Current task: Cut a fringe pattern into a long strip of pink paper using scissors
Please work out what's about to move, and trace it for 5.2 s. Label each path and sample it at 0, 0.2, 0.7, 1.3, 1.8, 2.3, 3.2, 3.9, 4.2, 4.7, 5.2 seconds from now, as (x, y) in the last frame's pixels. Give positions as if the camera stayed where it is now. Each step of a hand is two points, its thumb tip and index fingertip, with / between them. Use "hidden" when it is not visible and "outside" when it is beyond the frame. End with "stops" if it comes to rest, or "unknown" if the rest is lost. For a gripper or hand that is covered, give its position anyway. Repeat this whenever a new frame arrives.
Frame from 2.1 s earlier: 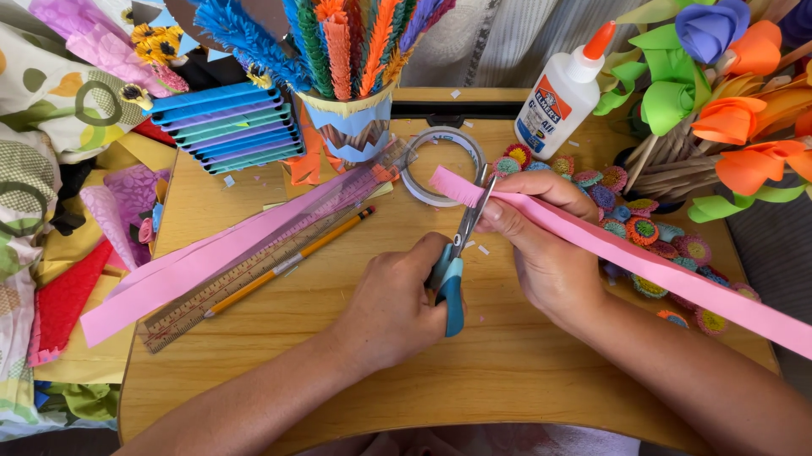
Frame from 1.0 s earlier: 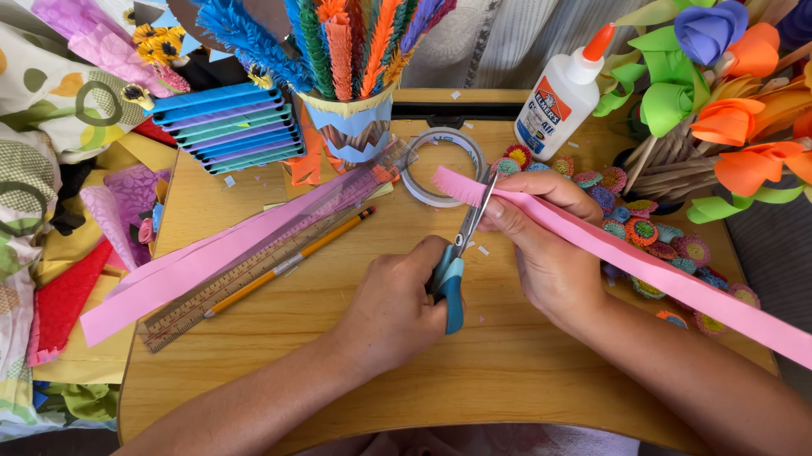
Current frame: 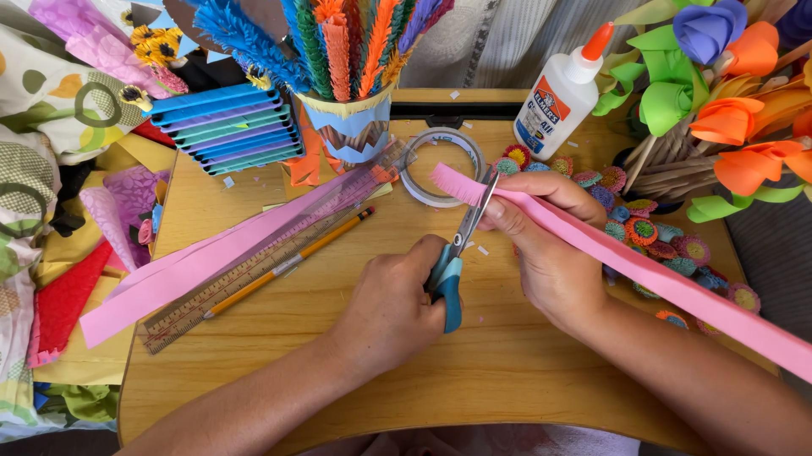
scissors with teal handles: (454, 252) (454, 254) (454, 254) (454, 254) (455, 255) (455, 256) (455, 256) (456, 251) (457, 254) (457, 256) (410, 260)
long pink paper strip with fringed end: (622, 260) (622, 259) (622, 261) (623, 255) (624, 257) (623, 257) (623, 260) (624, 261) (623, 256) (623, 259) (647, 217)
left hand: (439, 298)/(433, 283) (443, 301)/(439, 276) (446, 303)/(439, 281) (475, 313)/(438, 281) (480, 315)/(437, 283) (479, 316)/(438, 282) (479, 318)/(443, 280) (449, 300)/(439, 282) (479, 317)/(442, 282) (478, 316)/(440, 285) (359, 288)/(354, 275)
right hand: (489, 204)/(500, 191) (488, 210)/(498, 195) (486, 212)/(496, 196) (487, 209)/(496, 195) (486, 210)/(496, 192) (487, 210)/(494, 194) (488, 211)/(497, 195) (491, 208)/(504, 188) (491, 208)/(501, 191) (492, 209)/(502, 192) (531, 168)/(546, 145)

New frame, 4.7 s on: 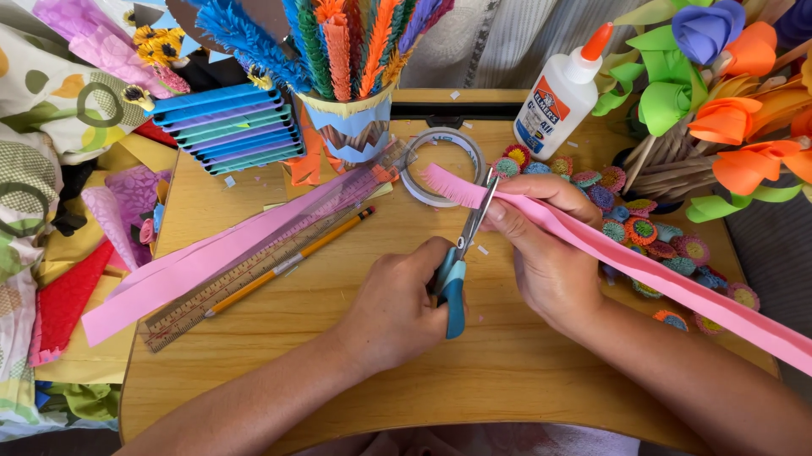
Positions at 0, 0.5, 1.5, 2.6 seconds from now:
scissors with teal handles: (457, 256) (410, 259) (398, 303) (398, 303)
long pink paper strip with fringed end: (622, 258) (646, 217) (592, 235) (589, 261)
left hand: (478, 315)/(440, 285) (359, 288)/(354, 274) (376, 195)/(412, 197) (427, 250)/(420, 243)
right hand: (491, 209)/(501, 191) (530, 168)/(545, 145) (481, 231)/(486, 213) (445, 250)/(445, 242)

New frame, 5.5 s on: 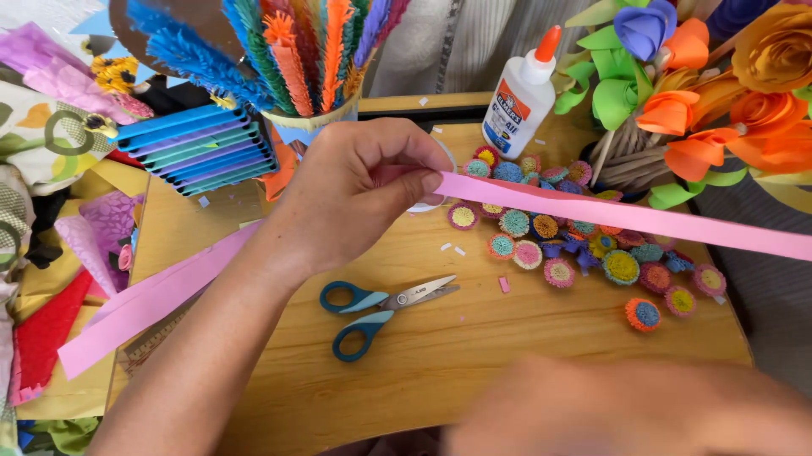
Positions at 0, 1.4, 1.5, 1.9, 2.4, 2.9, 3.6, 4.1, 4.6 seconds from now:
scissors with teal handles: (378, 308) (378, 308) (378, 308) (378, 308) (378, 308) (378, 308) (403, 271) (439, 255) (425, 258)
long pink paper strip with fringed end: (615, 214) (602, 230) (601, 232) (608, 252) (611, 268) (614, 218) (622, 212) (627, 220) (594, 240)
left hand: (442, 179)/(447, 189) (419, 202)/(427, 205) (418, 203)/(425, 204) (440, 211)/(445, 215) (395, 155)/(391, 148) (352, 330)/(346, 323) (387, 328)/(384, 292) (426, 313)/(441, 264) (452, 310)/(423, 270)
right hand: outside (485, 209)/(462, 188) (488, 211)/(463, 188) (455, 214)/(453, 190) (459, 190)/(460, 174) (472, 180)/(471, 165) (496, 164)/(500, 152) (492, 174)/(501, 161) (461, 210)/(467, 195)

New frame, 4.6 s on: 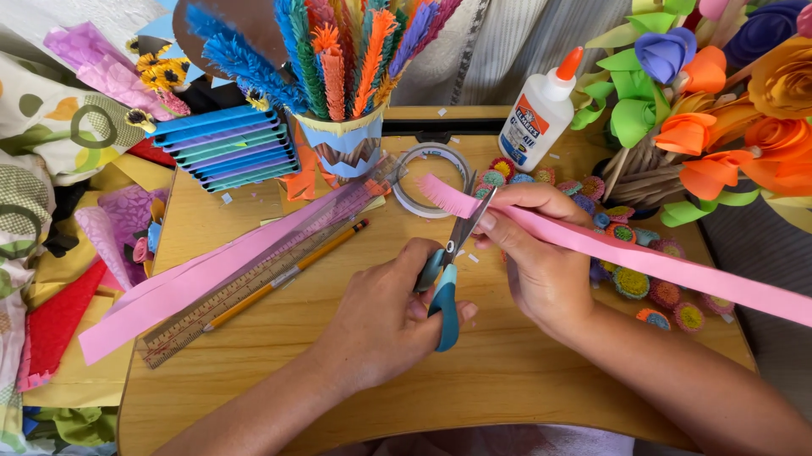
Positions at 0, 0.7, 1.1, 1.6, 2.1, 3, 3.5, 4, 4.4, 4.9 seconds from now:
long pink paper strip with fringed end: (615, 251) (599, 254) (595, 253) (596, 254) (600, 256) (603, 257) (603, 260) stops
left hand: (472, 313)/(444, 273) (472, 321)/(440, 273) (469, 322)/(438, 279) (441, 313)/(431, 293) (470, 322)/(435, 291) (436, 311)/(431, 294) (428, 312)/(427, 295) stops

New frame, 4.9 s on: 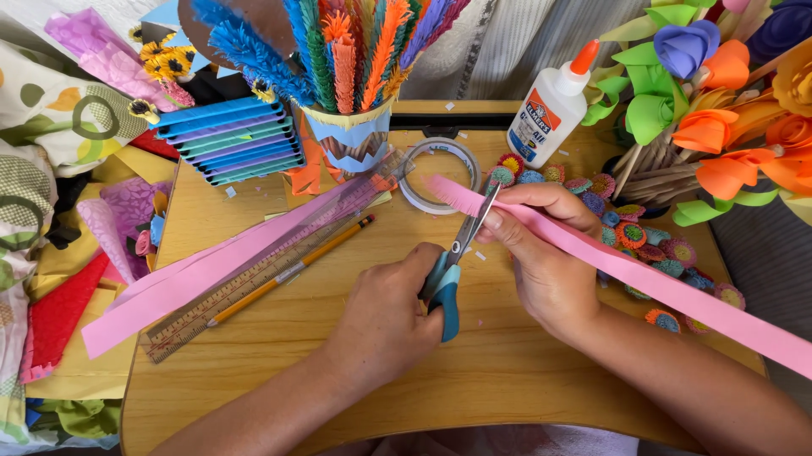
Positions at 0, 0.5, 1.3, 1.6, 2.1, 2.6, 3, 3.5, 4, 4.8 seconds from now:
left hand: (432, 306)/(435, 286) (429, 307)/(436, 283) (431, 311)/(432, 290) (436, 312)/(434, 290) (467, 317)/(436, 295) (438, 312)/(437, 293) (484, 323)/(438, 290) (481, 322)/(441, 293) (463, 314)/(435, 291) (466, 318)/(437, 291)

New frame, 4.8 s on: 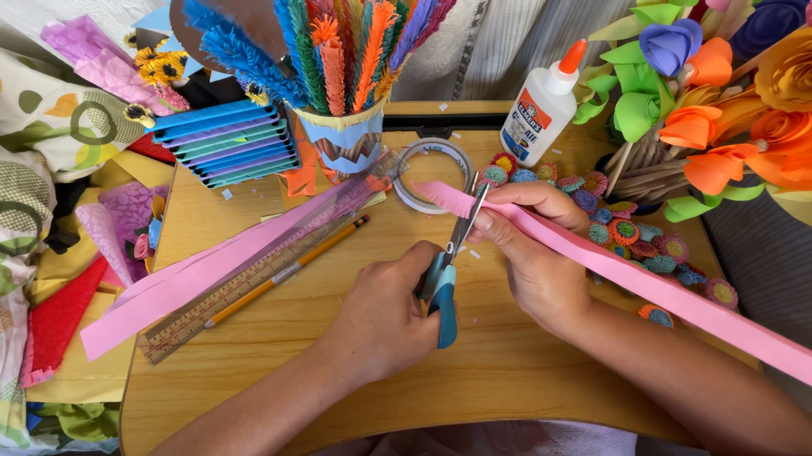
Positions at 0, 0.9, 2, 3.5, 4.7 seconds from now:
left hand: (461, 316)/(432, 289) (455, 313)/(431, 287) (472, 317)/(429, 290) (431, 308)/(430, 287) (471, 319)/(434, 289)

